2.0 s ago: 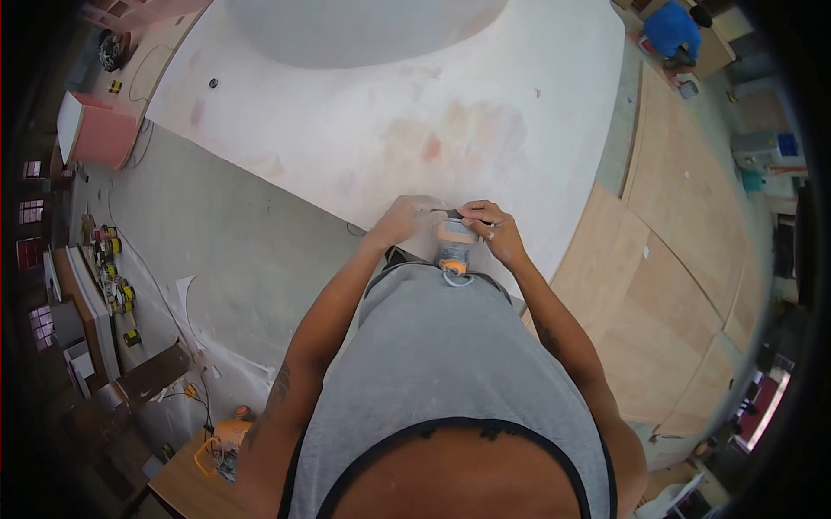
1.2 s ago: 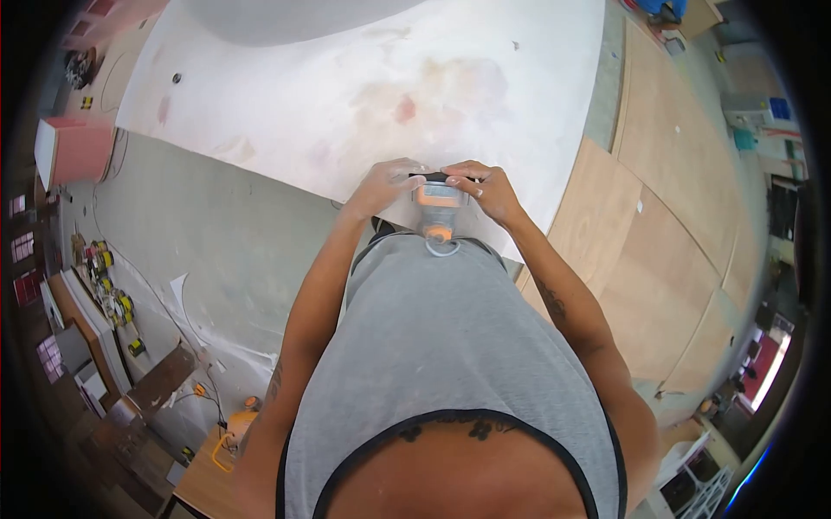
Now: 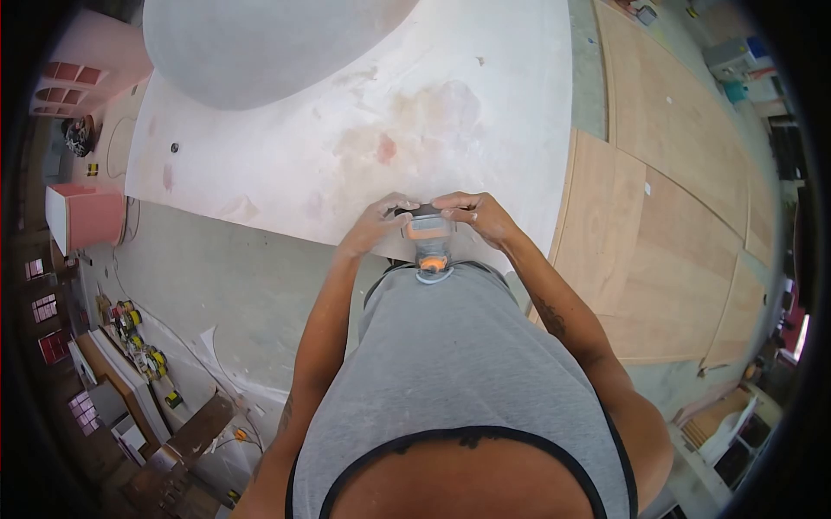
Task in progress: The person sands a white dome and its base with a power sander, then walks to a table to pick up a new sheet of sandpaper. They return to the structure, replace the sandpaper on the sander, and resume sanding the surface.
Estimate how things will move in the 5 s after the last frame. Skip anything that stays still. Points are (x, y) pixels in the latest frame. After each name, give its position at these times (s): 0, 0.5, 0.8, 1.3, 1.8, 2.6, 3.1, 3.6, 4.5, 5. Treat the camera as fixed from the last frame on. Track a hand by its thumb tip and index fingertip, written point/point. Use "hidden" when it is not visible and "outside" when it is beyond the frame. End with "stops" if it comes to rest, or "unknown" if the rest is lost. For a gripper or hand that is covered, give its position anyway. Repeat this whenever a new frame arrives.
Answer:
gray and orange power sander: (428, 235) (429, 235) (430, 235) (430, 235) (435, 234) (436, 234) (434, 236) (434, 235) (433, 232) (394, 244)
left hand: (410, 217)/(416, 208) (413, 215)/(416, 211) (426, 209)/(429, 202) (427, 215)/(436, 203) (428, 215)/(440, 203) (432, 215)/(441, 203) (432, 213)/(443, 203) (430, 214)/(443, 203) (431, 221)/(437, 205) (367, 249)/(359, 230)
right hand: (444, 213)/(436, 205) (433, 212)/(433, 198) (439, 212)/(438, 196) (454, 203)/(448, 201) (454, 227)/(456, 196) (454, 230)/(460, 200) (452, 233)/(453, 203) (455, 233)/(453, 202) (458, 227)/(460, 224) (430, 225)/(417, 245)

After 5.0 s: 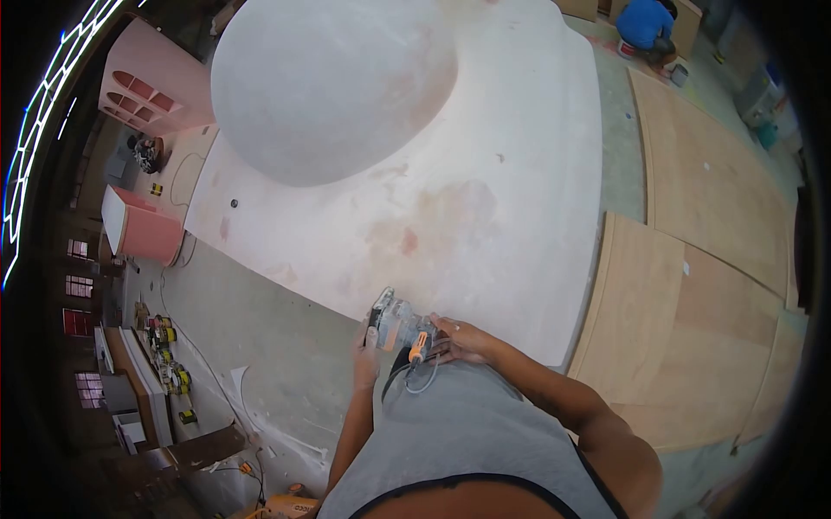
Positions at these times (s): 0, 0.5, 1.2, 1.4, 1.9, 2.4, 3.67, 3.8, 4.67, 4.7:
gray and orange power sander: (400, 327) (415, 276) (469, 151) (456, 100) (447, 58) (442, 59) (450, 40) (454, 32) (425, 63) (420, 68)
left hand: (375, 328)/(373, 311) (399, 298)/(401, 270) (332, 71)/(327, 46) (314, 37)/(302, 20) (320, 40)/(313, 20) (325, 39)/(317, 21) (324, 29)/(306, 14) (319, 35)/(301, 20) (313, 55)/(299, 38) (313, 56)/(299, 39)
right hand: (431, 315)/(423, 330) (441, 277)/(421, 271) (491, 151)/(529, 145) (471, 89)/(504, 91) (460, 49)/(486, 50) (453, 47)/(478, 41) (459, 20)/(471, 14) (467, 6)/(473, 2) (434, 45)/(443, 42) (429, 51)/(440, 47)

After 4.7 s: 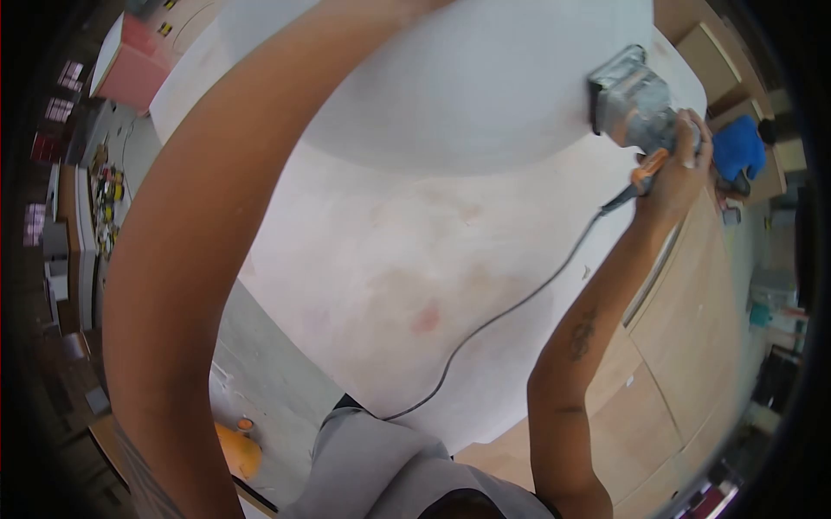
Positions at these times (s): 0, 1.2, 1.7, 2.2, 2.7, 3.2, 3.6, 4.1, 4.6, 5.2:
gray and orange power sander: (634, 105) hidden hidden (669, 82) (666, 108) (660, 71) (652, 65) (654, 102) (650, 108) (676, 89)

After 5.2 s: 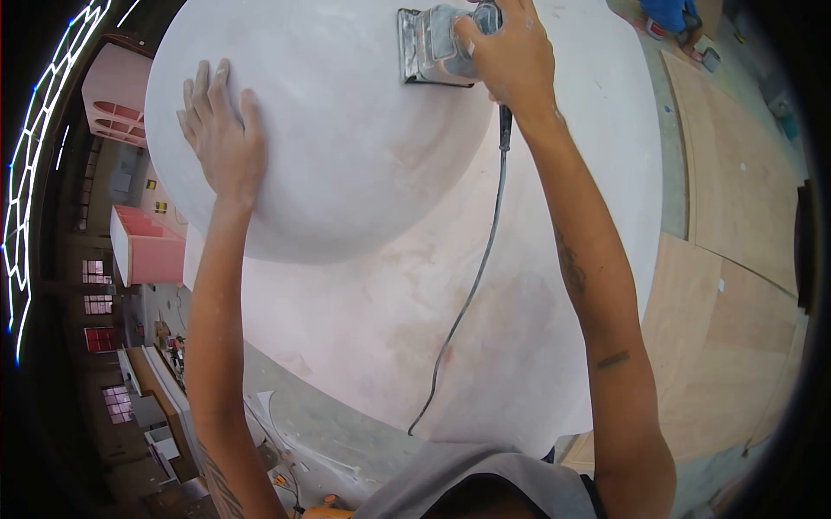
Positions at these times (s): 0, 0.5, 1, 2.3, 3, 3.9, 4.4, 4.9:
gray and orange power sander: (444, 44) (467, 13) (475, 7) (426, 63) (445, 54) (317, 260) (340, 234) (429, 60)
left hand: (247, 92)/(228, 60) (247, 90)/(228, 56) (251, 90)/(229, 56) (239, 104)/(218, 71) (190, 214)/(162, 179) (191, 172)/(163, 137) (188, 166)/(161, 131) (183, 164)/(157, 129)
right hand: (470, 19)/outside outside outside (443, 43)/(455, 19) (458, 17)/(473, 8) (322, 270)/(309, 255) (350, 244)/(341, 225) (446, 17)/outside

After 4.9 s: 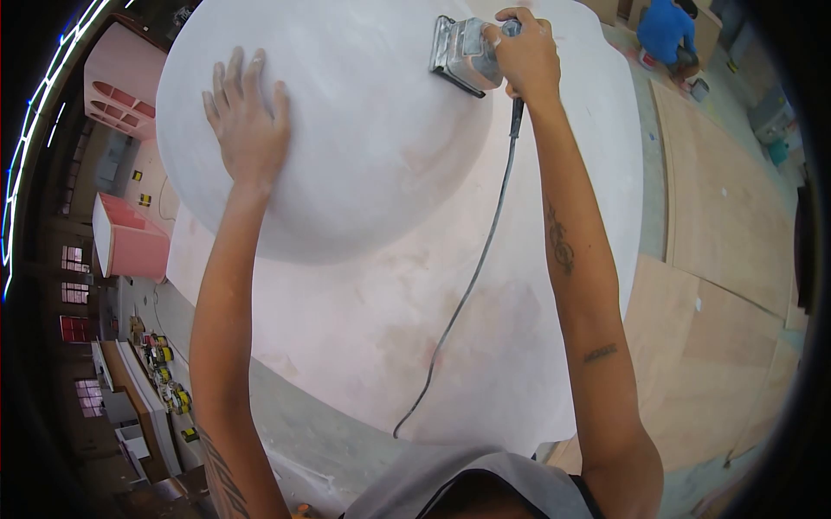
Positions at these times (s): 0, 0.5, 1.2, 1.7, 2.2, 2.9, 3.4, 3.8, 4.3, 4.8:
gray and orange power sander: (471, 53) (481, 33) (407, 135) (403, 144) (465, 63) (473, 47) (449, 52) (432, 71) (442, 67) (461, 55)
left hand: (277, 83)/(261, 51) (285, 82)/(267, 48) (284, 76)/(267, 42) (289, 72)/(272, 39) (287, 75)/(271, 41) (251, 123)/(230, 88) (301, 46)/(286, 12) (322, 42)/(312, 5) (355, 115)/(374, 90) (347, 127)/(370, 97)
right hand: (488, 27)/(502, 17) (491, 5)/(505, 2) (413, 143)/(427, 116) (402, 160)/(407, 131) (477, 45)/(488, 31) (484, 18)/(490, 18) (466, 40)/(474, 24) (437, 72)/(441, 56) (458, 60)/(466, 49) (480, 35)/(486, 26)

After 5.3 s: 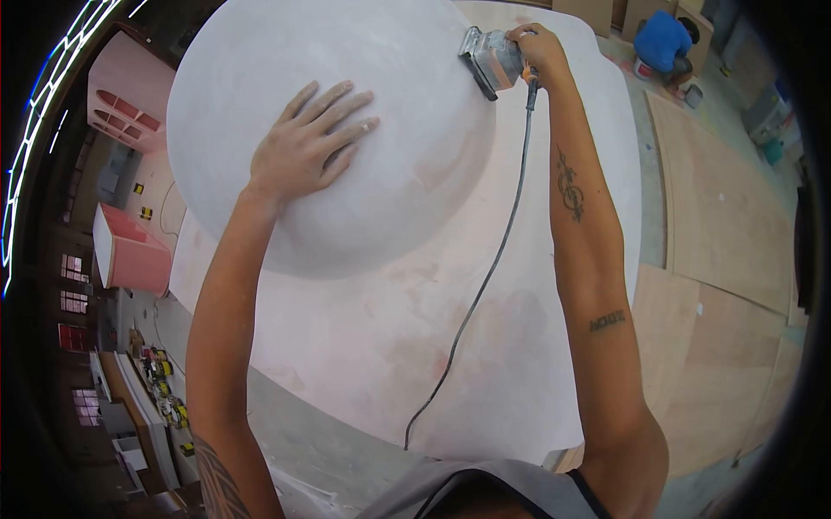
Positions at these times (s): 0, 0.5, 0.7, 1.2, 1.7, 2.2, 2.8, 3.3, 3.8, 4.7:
gray and orange power sander: (496, 58) (476, 95) (450, 134) (398, 199) (489, 103) (497, 92) (494, 95) (475, 154) (503, 104) (503, 111)
left hand: (348, 142)/(374, 120) (355, 87)/(379, 59) (360, 96)/(383, 67) (323, 128)/(347, 99) (336, 127)/(364, 96) (345, 165)/(371, 137) (335, 111)/(364, 81) (345, 114)/(377, 83) (340, 115)/(372, 85) (337, 118)/(369, 87)
right hand: (508, 33)/(511, 33) (498, 86)/(510, 76) (464, 140)/(478, 120) (405, 207)/(417, 190) (505, 86)/(514, 80) (508, 71)/(512, 69) (515, 80)/(521, 74) (478, 165)/(489, 151) (521, 95)/(527, 89) (522, 102)/(529, 96)

